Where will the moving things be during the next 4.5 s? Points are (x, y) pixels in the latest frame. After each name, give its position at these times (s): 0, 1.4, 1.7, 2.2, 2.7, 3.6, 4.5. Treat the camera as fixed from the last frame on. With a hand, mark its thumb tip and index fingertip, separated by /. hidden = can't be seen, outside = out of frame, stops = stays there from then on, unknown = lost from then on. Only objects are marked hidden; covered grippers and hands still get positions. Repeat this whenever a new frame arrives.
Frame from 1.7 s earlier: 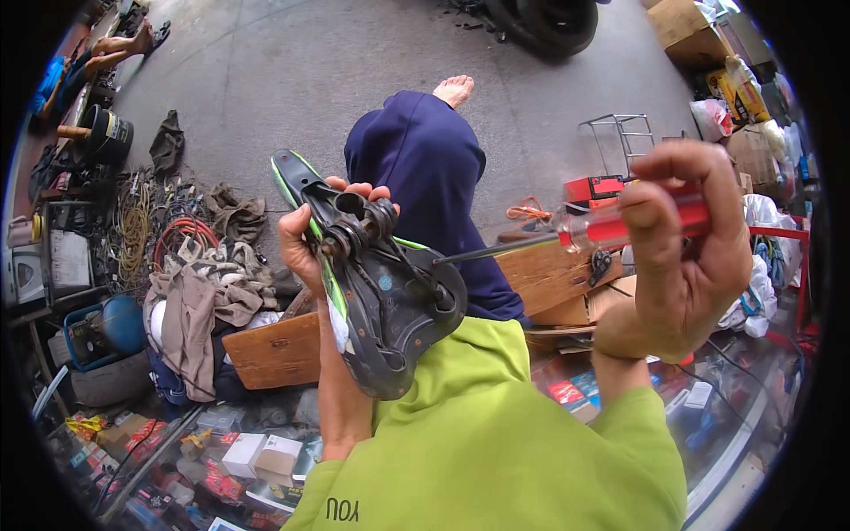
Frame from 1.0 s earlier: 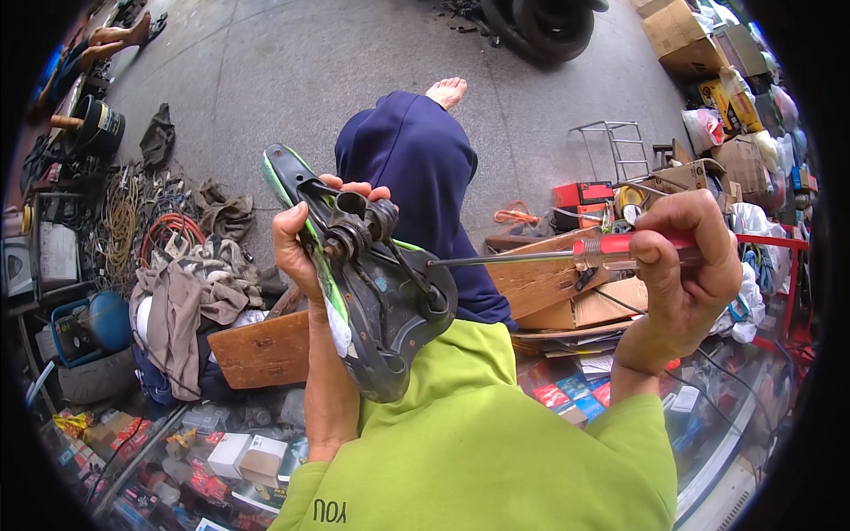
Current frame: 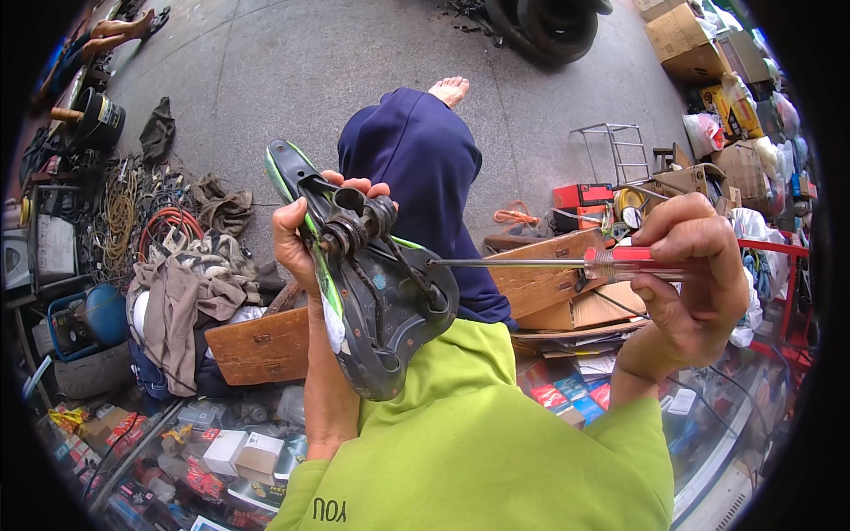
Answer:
black and green bicycle saddle: (369, 268) (366, 267) (365, 267) (365, 267) (364, 268) (361, 273) (323, 186)
left hand: (292, 206)/(332, 171) (288, 203)/(329, 170) (288, 205)/(329, 168) (288, 203)/(329, 170) (288, 201)/(330, 170) (288, 197)/(339, 175) (296, 173)/(335, 157)
right hand: (616, 285)/(662, 240) (608, 295)/(659, 219) (597, 299)/(661, 238) (588, 307)/(659, 259) (581, 292)/(651, 227) (591, 327)/(601, 281) (509, 317)/(489, 249)

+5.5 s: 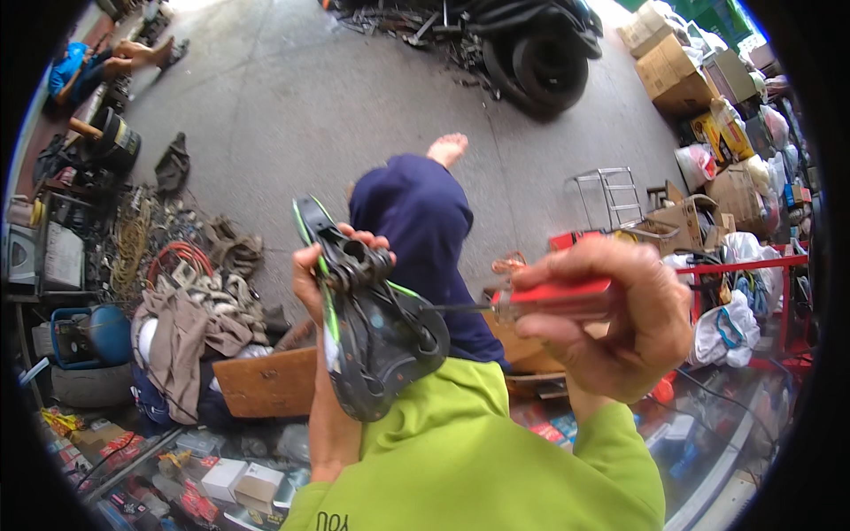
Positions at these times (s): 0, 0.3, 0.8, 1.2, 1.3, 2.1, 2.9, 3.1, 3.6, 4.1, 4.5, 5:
black and green bicycle saddle: (369, 311) (368, 308) (372, 312) (379, 306) (378, 307) (379, 308) (373, 312) (365, 312) (362, 320) (369, 297) (347, 309) (349, 312)
red-handled screwdriver: (511, 304) (501, 310) (542, 332) (554, 327) (554, 325) (552, 329) (548, 322) (516, 310) (596, 317) (630, 331) (602, 329) (594, 372)
left hand: (312, 249)/(346, 228) (307, 248)/(342, 222) (311, 249)/(347, 226) (333, 251)/(370, 226) (332, 251)/(370, 226) (334, 256)/(367, 226) (319, 258)/(356, 227) (306, 248)/(342, 224) (300, 254)/(336, 224) (271, 262)/(301, 238) (273, 267)/(281, 262) (252, 270)/(292, 256)
right hand: (507, 334)/(561, 264) (514, 361)/(558, 247) (577, 332)/(564, 310) (578, 352)/(587, 325) (580, 345)/(586, 318) (561, 345)/(591, 334) (558, 330)/(559, 288) (541, 323)/(566, 238) (695, 290)/(715, 254) (732, 335)/(721, 315) (704, 325)/(703, 309) (715, 352)/(694, 305)

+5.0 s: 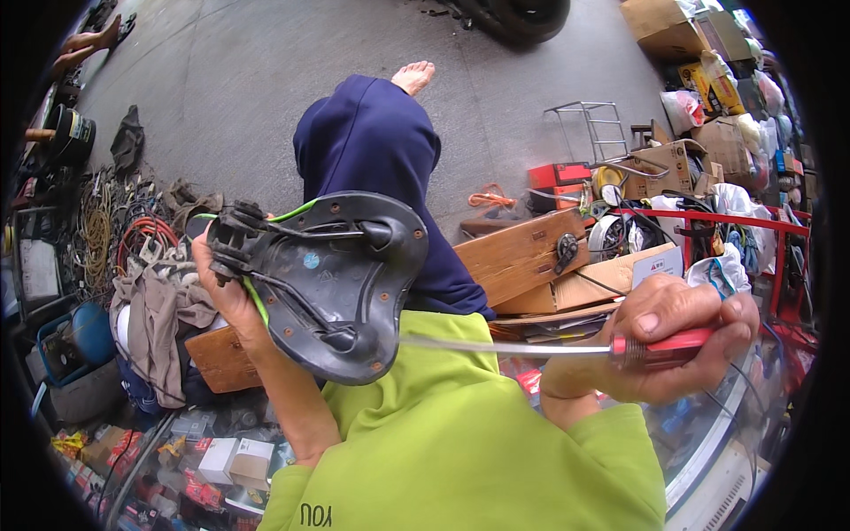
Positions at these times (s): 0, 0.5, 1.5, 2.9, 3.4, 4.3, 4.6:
black and green bicycle saddle: (308, 269) (309, 271) (309, 268) (307, 269) (311, 268) (293, 275) (246, 281)
red-handled screwdriver: (604, 350) (577, 318) (577, 309) (564, 332) (577, 329) (555, 341) (511, 306)
left hand: (196, 241)/(238, 216) (222, 237)/(221, 227) (221, 233)/(219, 222) (218, 239)/(219, 226) (218, 238)/(231, 221) (176, 252)/(198, 219) (130, 290)/(147, 246)
right hand: (751, 344)/(729, 278) (725, 308)/(704, 267) (711, 277)/(704, 259) (689, 364)/(680, 309) (715, 346)/(698, 300) (659, 342)/(699, 302) (524, 337)/(648, 274)

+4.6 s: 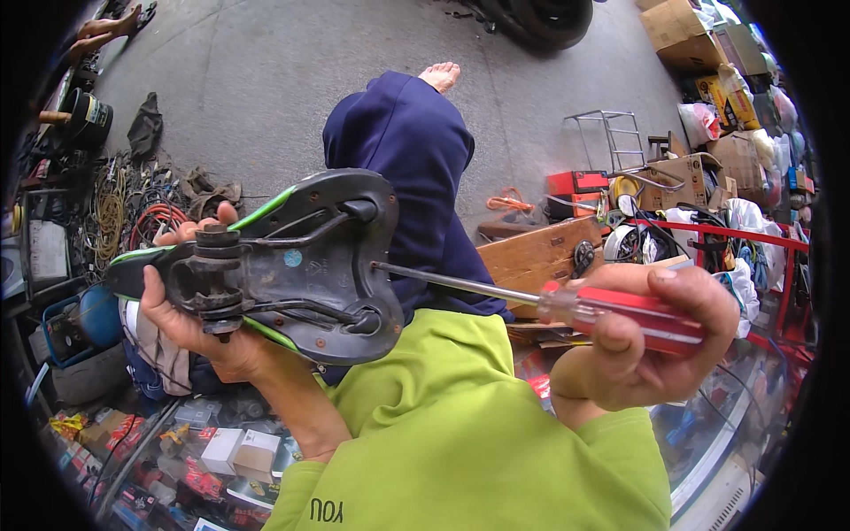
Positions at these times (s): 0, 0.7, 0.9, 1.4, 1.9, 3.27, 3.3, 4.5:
black and green bicycle saddle: (272, 269) (277, 264) (277, 264) (275, 266) (270, 276) (267, 287) (267, 287) (264, 294)
red-handled screwdriver: (551, 303) (560, 270) (569, 298) (560, 303) (542, 315) (427, 277) (421, 279) (467, 247)
left hand: (149, 272)/(170, 228) (164, 259)/(188, 226) (162, 262)/(184, 226) (162, 265)/(179, 228) (145, 297)/(158, 245) (168, 297)/(189, 255) (167, 298)/(189, 256) (163, 309)/(188, 257)
right hand: (566, 331)/(674, 278) (617, 257)/(645, 254) (600, 345)/(670, 301) (599, 334)/(664, 305) (549, 370)/(626, 323) (792, 257)/(635, 357) (788, 281)/(624, 368) (540, 248)/(584, 142)

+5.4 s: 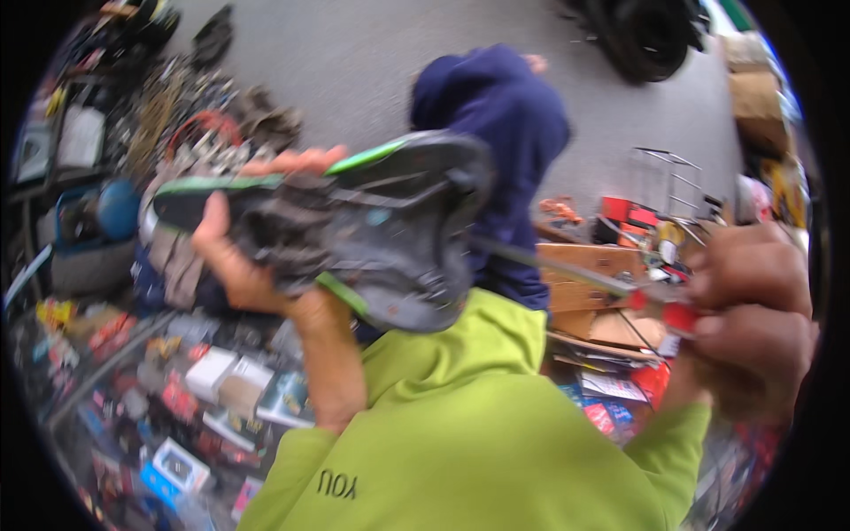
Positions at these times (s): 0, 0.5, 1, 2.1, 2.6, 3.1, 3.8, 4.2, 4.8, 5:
black and green bicycle saddle: (335, 228) (332, 241) (344, 234) (341, 228) (346, 229) (341, 232) (338, 230) (336, 241) (310, 229) (311, 227)
red-handled screwdriver: (635, 296) (634, 296) (642, 306) (645, 311) (664, 314) (631, 355) (637, 356) (653, 315) (642, 307) (640, 316)
left hand: (212, 210)/(259, 164) (197, 240)/(244, 186) (211, 227)/(263, 174) (206, 224)/(264, 167) (214, 216)/(260, 169) (205, 228)/(255, 173) (210, 217)/(254, 166) (202, 240)/(254, 173) (173, 243)/(214, 189) (176, 249)/(216, 192)
right hand: (680, 360)/(717, 304) (631, 377)/(707, 274) (630, 386)/(715, 330) (626, 367)/(705, 325) (648, 372)/(731, 352) (648, 417)/(752, 375) (635, 442)/(749, 357) (718, 349)/(764, 271) (703, 340)/(734, 282) (698, 348)/(729, 292)

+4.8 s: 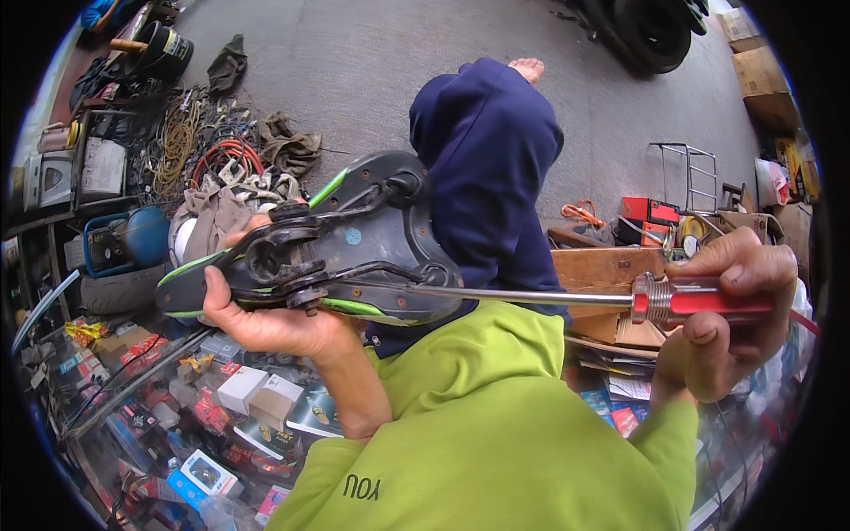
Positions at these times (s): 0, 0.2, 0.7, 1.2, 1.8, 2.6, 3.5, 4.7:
black and green bicycle saddle: (325, 252) (326, 251) (328, 251) (329, 262) (331, 261) (333, 260) (329, 247) (461, 239)
red-handled screwdriver: (631, 300) (633, 309) (623, 313) (632, 303) (623, 336) (631, 320) (656, 376) (603, 367)
left hand: (204, 271)/(238, 222) (208, 276)/(239, 225) (211, 283)/(239, 230) (221, 323)/(244, 240) (220, 307)/(245, 229) (231, 322)/(258, 241) (212, 264)/(248, 213) (378, 161)/(422, 166)
right hand: (693, 329)/(731, 263) (691, 337)/(729, 275) (668, 328)/(719, 280) (684, 296)/(715, 269) (674, 393)/(724, 308) (648, 414)/(746, 309) unknown

